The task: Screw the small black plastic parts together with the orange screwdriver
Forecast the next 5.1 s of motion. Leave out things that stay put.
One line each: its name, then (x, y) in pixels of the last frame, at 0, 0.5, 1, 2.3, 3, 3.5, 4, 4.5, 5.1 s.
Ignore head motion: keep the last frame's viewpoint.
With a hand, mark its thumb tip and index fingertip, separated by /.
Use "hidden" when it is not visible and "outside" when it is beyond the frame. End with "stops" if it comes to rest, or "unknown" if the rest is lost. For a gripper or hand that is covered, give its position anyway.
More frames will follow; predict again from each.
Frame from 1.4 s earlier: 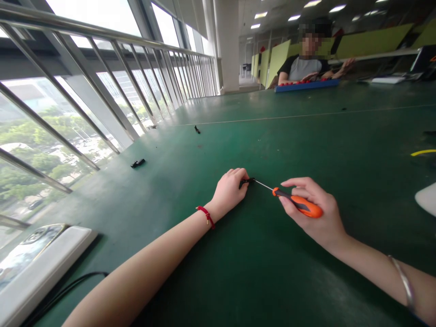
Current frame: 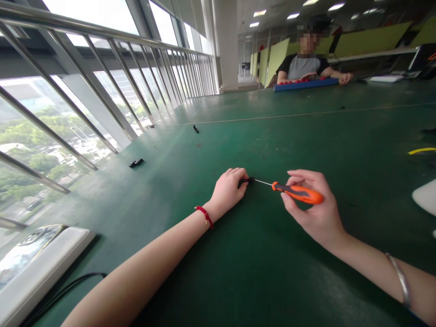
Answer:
orange and black screwdriver: (291, 190) (293, 198) (281, 196) (274, 200) stops
left hand: (245, 182)/(248, 183) (246, 182)/(248, 182) (241, 179)/(241, 176) (242, 176)/(241, 178) (243, 176)/(241, 178) (242, 175)/(241, 178) (243, 176)/(242, 178) (241, 175)/(241, 178) (241, 174)/(241, 176)
right hand: (284, 194)/(289, 175) (282, 197)/(283, 183) (271, 201)/(270, 194) (269, 209)/(264, 199) (269, 210)/(263, 200) (270, 211)/(262, 201) (274, 211)/(259, 201) stops

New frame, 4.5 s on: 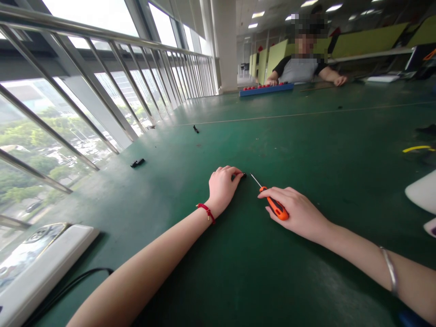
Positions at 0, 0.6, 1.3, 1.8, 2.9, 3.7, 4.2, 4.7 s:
orange and black screwdriver: (270, 199) (270, 199) (277, 192) (275, 194) stops
small black plastic part: (240, 175) (240, 175) (241, 177) (241, 177) (158, 181) (153, 184) stops
left hand: (241, 174)/(241, 177) (241, 173)/(241, 175) (261, 196)/(261, 195) (260, 201)/(262, 200) (160, 184)/(157, 185) (152, 184)/(147, 186) stops
right hand: (272, 211)/(258, 200) (271, 210)/(258, 201) (267, 200)/(265, 196) (267, 200)/(263, 198) (271, 201)/(264, 198) stops

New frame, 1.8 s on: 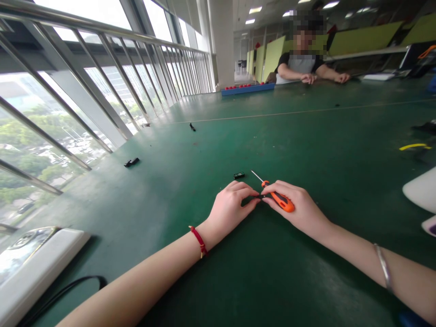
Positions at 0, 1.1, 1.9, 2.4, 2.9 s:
small black plastic part: (239, 176) (153, 181) (148, 185) stops
left hand: (258, 201)/(260, 200) (155, 184)/(152, 186) (147, 185)/(142, 186) stops

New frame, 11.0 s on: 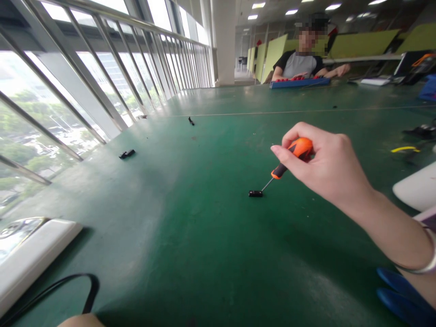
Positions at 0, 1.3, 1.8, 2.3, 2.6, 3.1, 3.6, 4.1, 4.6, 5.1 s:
orange and black screwdriver: (286, 163) (287, 166) (285, 167) (287, 164) (284, 161) (297, 170) (295, 182) (294, 183) (290, 173) (291, 183)
small black plastic part: (255, 193) (255, 193) (255, 193) (255, 193) (255, 193) (245, 174) stops
right hand: (275, 152)/(286, 153) (280, 155)/(289, 156) (280, 157)/(287, 149) (271, 159)/(283, 162) (274, 157)/(282, 156) (289, 166)/(296, 169) (285, 177)/(296, 168) (281, 180)/(285, 179) (283, 179)/(292, 160) (280, 181)/(284, 169)

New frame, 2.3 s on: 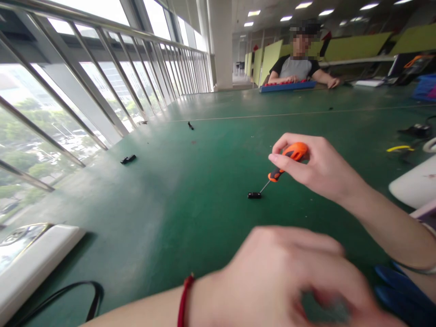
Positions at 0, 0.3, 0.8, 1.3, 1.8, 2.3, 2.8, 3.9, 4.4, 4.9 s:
orange and black screwdriver: (282, 166) (279, 163) (292, 172) (291, 183) (290, 184) (286, 175) (287, 184) (287, 183) (285, 187) (286, 188)
small black plastic part: (254, 195) (254, 195) (243, 176) stops
left hand: outside (255, 203)/(249, 188) (248, 180)/(249, 179) (247, 178)/(246, 179) stops
right hand: (267, 162)/(278, 165) (269, 160)/(276, 159) (284, 168)/(291, 171) (281, 179)/(291, 170) (278, 181)/(281, 180) (280, 181)/(287, 163) (277, 183)/(280, 171) (277, 183)/(285, 165) (273, 185)/(276, 172) (273, 185)/(273, 179)

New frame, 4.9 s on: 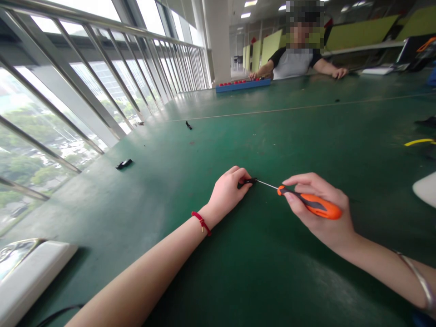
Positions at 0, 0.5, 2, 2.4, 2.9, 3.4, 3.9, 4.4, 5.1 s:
orange and black screwdriver: (301, 199) (297, 188) (296, 187) (296, 204) (296, 203) (296, 200) (297, 203) (295, 200) (295, 200)
right hand: (284, 194)/(285, 188) (287, 194)/(295, 175) (289, 193)/(292, 180) (285, 202)/(282, 202) (284, 203)/(280, 201) (285, 200)/(288, 179) (281, 201)/(282, 186) (283, 201)/(285, 189) (283, 201)/(284, 190)

